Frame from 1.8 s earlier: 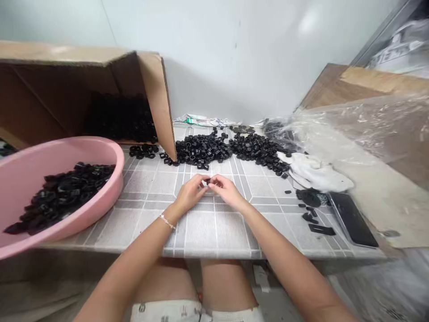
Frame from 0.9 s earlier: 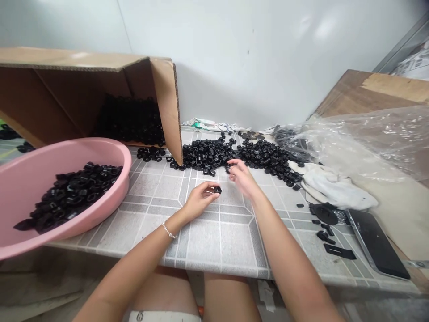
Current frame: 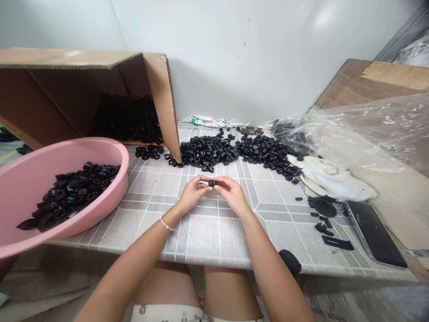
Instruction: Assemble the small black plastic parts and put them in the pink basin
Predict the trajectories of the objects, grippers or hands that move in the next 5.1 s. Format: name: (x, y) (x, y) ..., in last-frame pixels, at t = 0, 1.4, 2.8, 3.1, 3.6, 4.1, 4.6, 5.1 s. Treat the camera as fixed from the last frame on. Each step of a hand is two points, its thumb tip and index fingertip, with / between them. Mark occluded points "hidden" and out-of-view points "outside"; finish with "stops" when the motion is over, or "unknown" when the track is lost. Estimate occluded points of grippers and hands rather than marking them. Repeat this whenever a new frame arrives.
small black plastic ring: (210, 183) (204, 178) (209, 189) (208, 191) (212, 184) (115, 154) hidden hidden
small black plastic insert: (214, 182) (207, 178) (211, 188) (209, 190) (212, 183) (115, 153) hidden hidden
left hand: (214, 189)/(210, 182) (209, 182)/(204, 177) (212, 185)/(211, 190) (211, 187)/(210, 192) (215, 189)/(213, 186) (113, 155)/(115, 147) (182, 163)/(186, 160) (205, 181)/(208, 174)
right hand: (215, 186)/(212, 180) (219, 179)/(212, 175) (213, 186)/(215, 192) (211, 187)/(215, 196) (218, 180)/(213, 190) (208, 186)/(205, 196) (205, 186)/(205, 197) (204, 189)/(206, 199)

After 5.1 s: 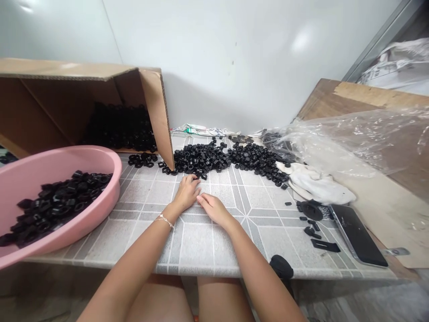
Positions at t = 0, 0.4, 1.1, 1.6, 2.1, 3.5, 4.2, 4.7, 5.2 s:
small black plastic ring: (196, 178) (194, 184) (202, 189) (205, 187) (205, 189) (208, 189) (211, 192) (209, 191) (205, 187)
small black plastic insert: hidden (234, 165) (210, 182) (209, 188) (208, 189) (209, 189) (213, 192) (211, 191) (207, 187)
left hand: (199, 189)/(202, 182) (199, 186)/(199, 186) (207, 193)/(209, 186) (205, 189)/(205, 182) (207, 194)/(206, 187) (210, 194)/(208, 188) (214, 197)/(215, 194) (213, 195)/(213, 192) (209, 191)/(208, 185)
right hand: (198, 197)/(200, 207) (233, 170)/(231, 168) (210, 184)/(211, 180) (207, 192)/(207, 186) (208, 194)/(207, 190) (211, 183)/(207, 190) (212, 186)/(211, 194) (211, 182)/(207, 195) (221, 179)/(214, 187)

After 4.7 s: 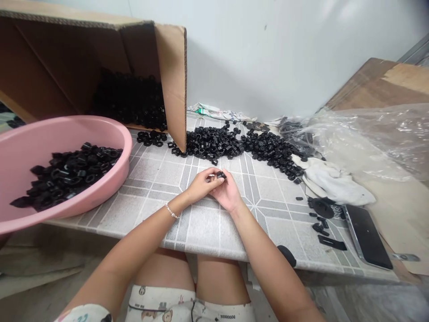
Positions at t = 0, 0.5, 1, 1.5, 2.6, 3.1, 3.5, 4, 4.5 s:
small black plastic ring: (220, 175) (215, 170) (214, 167) (215, 171) (218, 175) (214, 160) (108, 132) hidden hidden
small black plastic insert: (221, 175) (217, 170) (216, 167) (216, 171) (219, 175) (214, 160) (109, 132) hidden hidden
left hand: (223, 179)/(224, 176) (219, 175)/(218, 169) (219, 173)/(215, 169) (220, 176)/(220, 177) (217, 180)/(222, 174) (213, 165)/(214, 155) (118, 134)/(118, 122) (171, 141)/(176, 139) (213, 165)/(218, 158)
right hand: (223, 166)/(216, 179) (234, 164)/(224, 171) (232, 165)/(223, 167) (219, 173)/(219, 175) (222, 171)/(219, 181) (228, 164)/(220, 175) (212, 176)/(211, 183) (210, 180)/(211, 184) (257, 167)/(257, 167)

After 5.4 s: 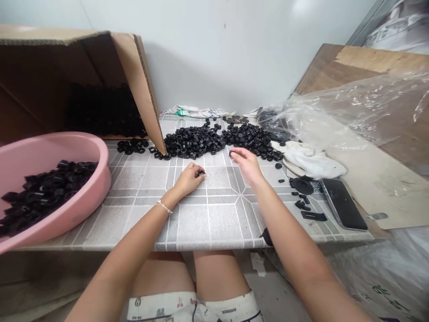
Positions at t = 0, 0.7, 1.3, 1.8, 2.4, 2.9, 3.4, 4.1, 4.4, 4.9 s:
small black plastic insert: (232, 153) (205, 166) (201, 170) (199, 170) (204, 169) (207, 169) (203, 167) (203, 169) (207, 168) (203, 173)
left hand: (204, 176)/(204, 173) (199, 170)/(198, 168) (199, 168)/(197, 171) (196, 167)/(193, 171) (199, 168)/(203, 166) (203, 171)/(208, 167) (201, 169)/(205, 166) (201, 171)/(206, 168) (204, 172)/(208, 166) (203, 173)/(206, 170)
right hand: (232, 155)/(231, 151) (207, 166)/(205, 163) (201, 173)/(201, 169) (198, 173)/(199, 172) (198, 170)/(199, 169) (200, 171)/(203, 177) (198, 168)/(196, 168) (198, 171)/(196, 172) (208, 161)/(203, 169) (210, 164)/(205, 166)

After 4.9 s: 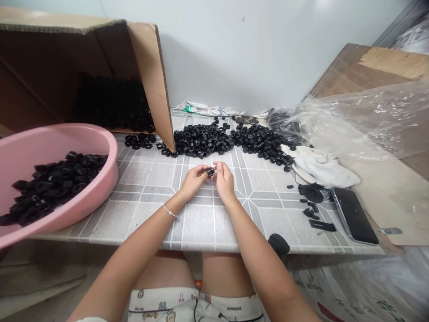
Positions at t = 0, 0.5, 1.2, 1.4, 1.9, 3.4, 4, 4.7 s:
left hand: (211, 173)/(214, 170) (215, 175)/(217, 176) (213, 172)/(215, 174) (212, 172)/(214, 174) (212, 169)/(215, 168) (209, 172)/(207, 169) stops
right hand: (219, 164)/(213, 166) (211, 170)/(215, 179) (211, 170)/(215, 181) (210, 170)/(215, 180) (210, 169)/(213, 177) (208, 172)/(207, 168) (208, 172)/(209, 167) (209, 172)/(210, 168)

